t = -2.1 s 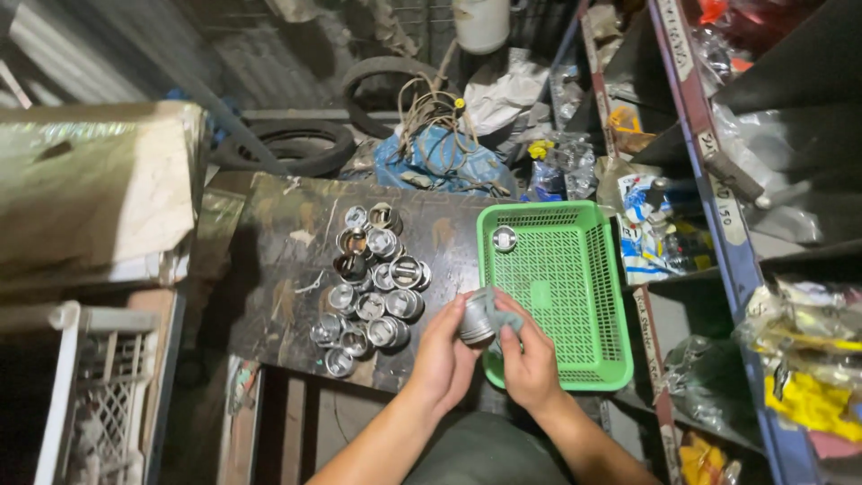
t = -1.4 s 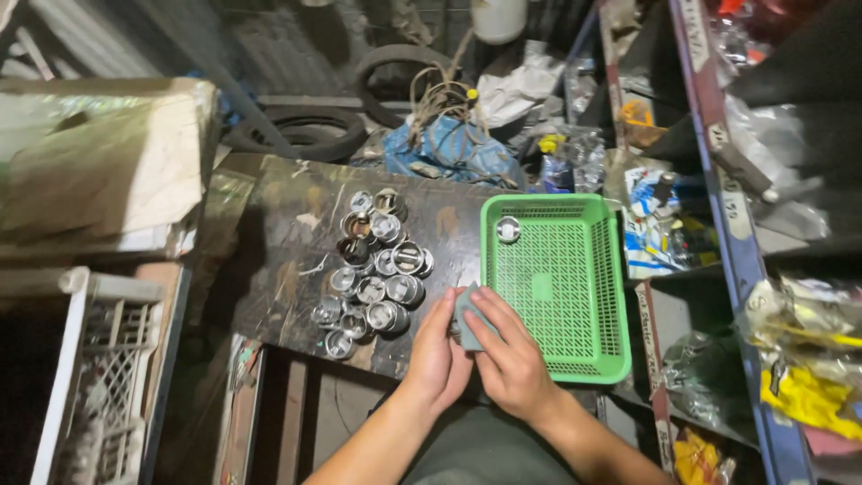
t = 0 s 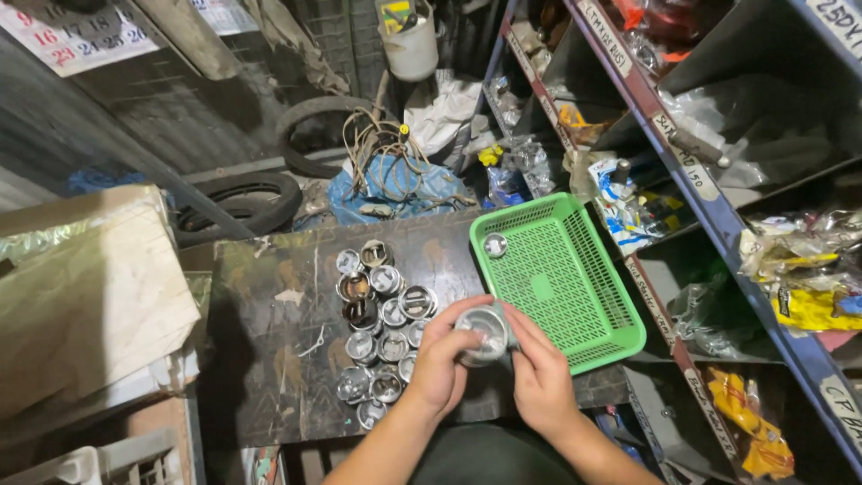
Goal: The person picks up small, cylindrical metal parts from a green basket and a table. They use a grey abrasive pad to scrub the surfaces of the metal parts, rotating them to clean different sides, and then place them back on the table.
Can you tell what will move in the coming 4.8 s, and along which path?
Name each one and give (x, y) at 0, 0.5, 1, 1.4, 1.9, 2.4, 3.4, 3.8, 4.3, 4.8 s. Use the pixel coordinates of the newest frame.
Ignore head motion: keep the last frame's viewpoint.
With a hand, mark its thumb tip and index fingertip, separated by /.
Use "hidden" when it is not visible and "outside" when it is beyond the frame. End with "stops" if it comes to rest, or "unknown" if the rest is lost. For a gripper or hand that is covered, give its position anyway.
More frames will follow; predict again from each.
silver metal piston: (480, 335) (499, 343) (509, 338) (492, 332) (468, 319) (451, 307) (516, 330) (513, 338) (515, 347) (491, 330)
grey abrasive pad: (506, 327) (527, 350) (557, 316) (522, 326) (500, 301) (493, 317) (553, 328) (536, 343) (543, 334) (513, 339)
left hand: (475, 342)/(489, 301) (454, 310)/(487, 327) (478, 322)/(498, 313) (456, 315)/(486, 297) (437, 303)/(469, 299) (428, 294)/(446, 284) (508, 324)/(512, 305) (511, 334)/(511, 311) (514, 344)/(503, 319) (493, 330)/(483, 302)
right hand: (518, 360)/(498, 313) (532, 388)/(512, 356) (576, 341)/(562, 307) (529, 335)/(509, 305) (512, 321)/(497, 295) (511, 322)/(501, 334) (554, 337)/(536, 315) (545, 373)/(536, 347) (549, 342)/(541, 316) (533, 364)/(516, 344)

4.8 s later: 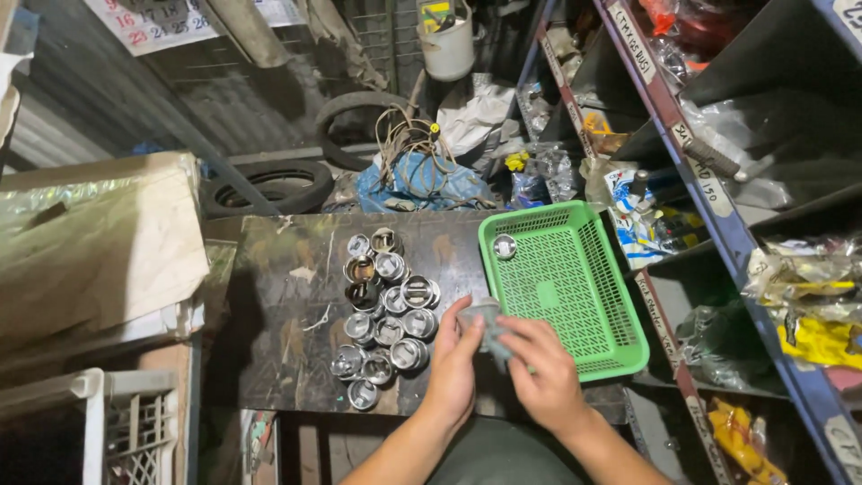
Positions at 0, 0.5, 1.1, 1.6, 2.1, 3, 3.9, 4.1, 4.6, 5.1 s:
silver metal piston: (478, 323) (458, 323) (456, 320) (471, 314) (487, 321) (482, 320) (452, 286) (461, 294) (473, 296) (499, 312)
grey abrasive pad: (496, 333) (486, 317) (487, 310) (503, 312) (512, 341) (515, 312) (474, 318) (497, 313) (508, 299) (533, 303)
left hand: (479, 323)/(476, 297) (443, 309)/(461, 297) (430, 307)/(459, 301) (439, 296)/(479, 295) (457, 308)/(491, 323) (456, 306)/(479, 309) (429, 266)/(462, 275) (437, 275)/(468, 283) (446, 282)/(483, 279) (492, 314)/(489, 285)
right hand: (513, 360)/(498, 338) (494, 338)/(488, 310) (499, 332)/(485, 302) (521, 333)/(502, 303) (497, 362)/(482, 341) (512, 320)/(497, 303) (461, 326)/(451, 306) (500, 325)/(483, 299) (501, 318)/(489, 283) (547, 323)/(529, 284)

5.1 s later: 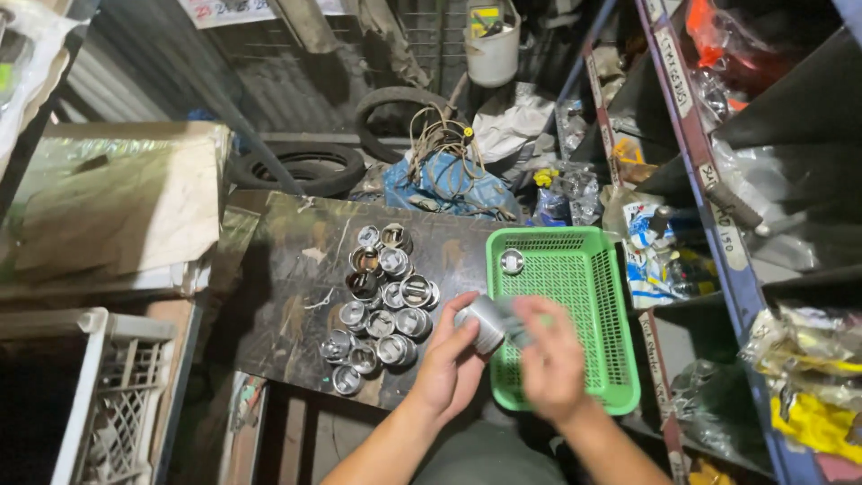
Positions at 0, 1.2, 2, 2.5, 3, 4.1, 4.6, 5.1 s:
silver metal piston: (482, 325) (440, 326) (434, 313) (455, 318) (490, 339) (455, 326) (433, 312) (444, 310)
grey abrasive pad: (515, 322) (457, 339) (469, 315) (480, 331) (512, 349) (476, 335) (462, 334) (452, 318)
left hand: (473, 325)/(478, 297) (437, 327)/(452, 309) (407, 286)/(445, 287) (449, 316)/(455, 291) (481, 332)/(487, 310) (444, 320)/(455, 294) (407, 292)/(436, 285) (440, 298)/(459, 289)
right hand: (526, 344)/(513, 303) (453, 372)/(456, 325) (469, 329)/(471, 301) (478, 352)/(474, 308) (524, 387)/(510, 337) (492, 365)/(475, 321) (469, 355)/(459, 309) (459, 359)/(448, 314)

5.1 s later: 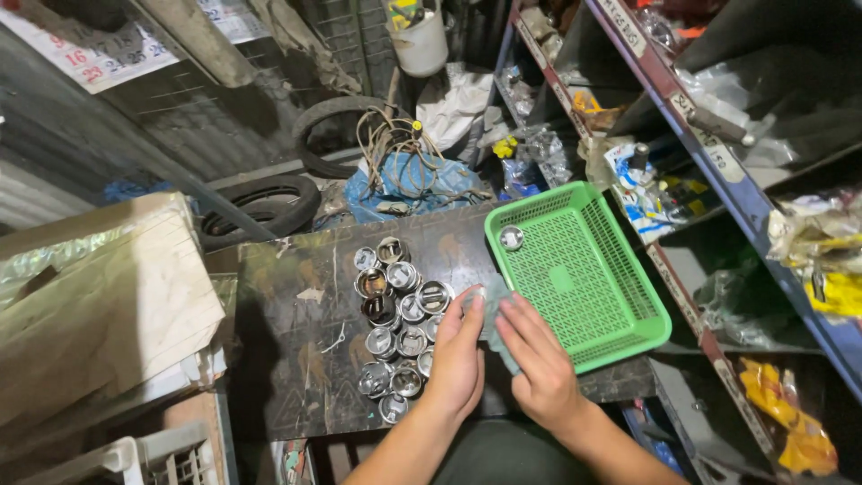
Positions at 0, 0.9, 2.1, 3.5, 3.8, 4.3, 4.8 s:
silver metal piston: (483, 314) (562, 332) (514, 342) (553, 320) (553, 332) (530, 328) (509, 333)
grey abrasive pad: (498, 321) (612, 300) (534, 297) (588, 296) (584, 333) (560, 332) (544, 325)
left hand: (478, 304)/(488, 288) (558, 328)/(554, 310) (504, 334)/(516, 312) (533, 316)/(531, 296) (535, 318)/(534, 296) (539, 333)/(521, 300) (492, 334)/(494, 302)
right hand: (517, 357)/(495, 318) (618, 314)/(606, 283) (542, 308)/(532, 280) (604, 314)/(580, 279) (599, 351)/(577, 321) (573, 334)/(550, 303) (545, 341)/(525, 308)

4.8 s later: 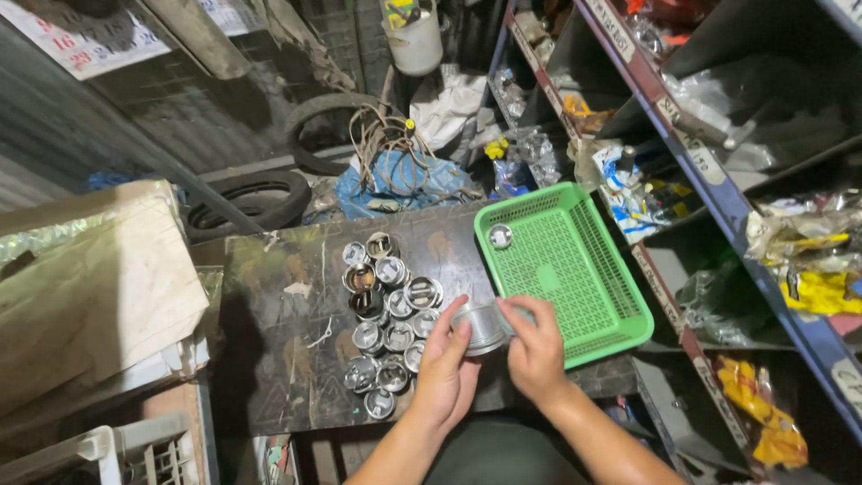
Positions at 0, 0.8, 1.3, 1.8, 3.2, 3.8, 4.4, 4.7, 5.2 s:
silver metal piston: (482, 327) (522, 322) (537, 326) (516, 325) (461, 333) (504, 332) (528, 342) (529, 334) (488, 331)
grey abrasive pad: (516, 319) (547, 316) (570, 322) (547, 330) (479, 326) (534, 331) (567, 345) (558, 328) (517, 317)
left hand: (465, 328)/(468, 297) (517, 325)/(504, 294) (541, 323)/(522, 299) (518, 325)/(496, 307) (442, 313)/(458, 309) (503, 324)/(505, 308) (530, 339)/(521, 314) (513, 337)/(516, 320) (472, 325)/(487, 313)
right hand: (518, 335)/(498, 302) (561, 336)/(538, 304) (571, 332)/(556, 302) (569, 345)/(541, 318) (499, 344)/(471, 310) (554, 350)/(524, 320) (585, 356)/(558, 330) (567, 336)/(550, 318) (531, 332)/(510, 306)

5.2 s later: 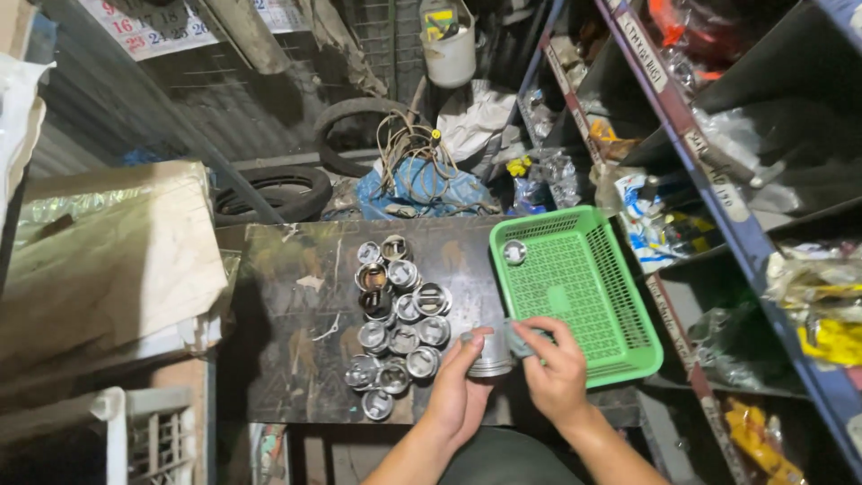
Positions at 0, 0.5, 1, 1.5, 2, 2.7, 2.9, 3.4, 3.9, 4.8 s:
silver metal piston: (490, 349) (459, 348) (502, 345) (542, 354) (541, 356) (484, 342) (475, 338) (495, 340) (538, 349) (539, 368)
grey abrasive pad: (520, 338) (496, 348) (533, 348) (573, 353) (579, 340) (507, 355) (509, 347) (526, 340) (576, 343) (559, 341)
left hand: (475, 341)/(491, 332) (448, 337)/(461, 328) (504, 348)/(512, 326) (547, 362)/(544, 341) (533, 354)/(535, 336) (464, 328)/(484, 308) (450, 320)/(472, 307) (487, 334)/(487, 312) (516, 342)/(527, 319) (535, 359)/(526, 338)
right hand: (532, 354)/(514, 327) (506, 366)/(487, 337) (548, 367)/(531, 334) (592, 370)/(566, 341) (587, 355)/(570, 328) (519, 376)/(499, 340) (523, 368)/(506, 330) (538, 361)/(523, 323) (596, 365)/(567, 327) (566, 348)/(546, 328)

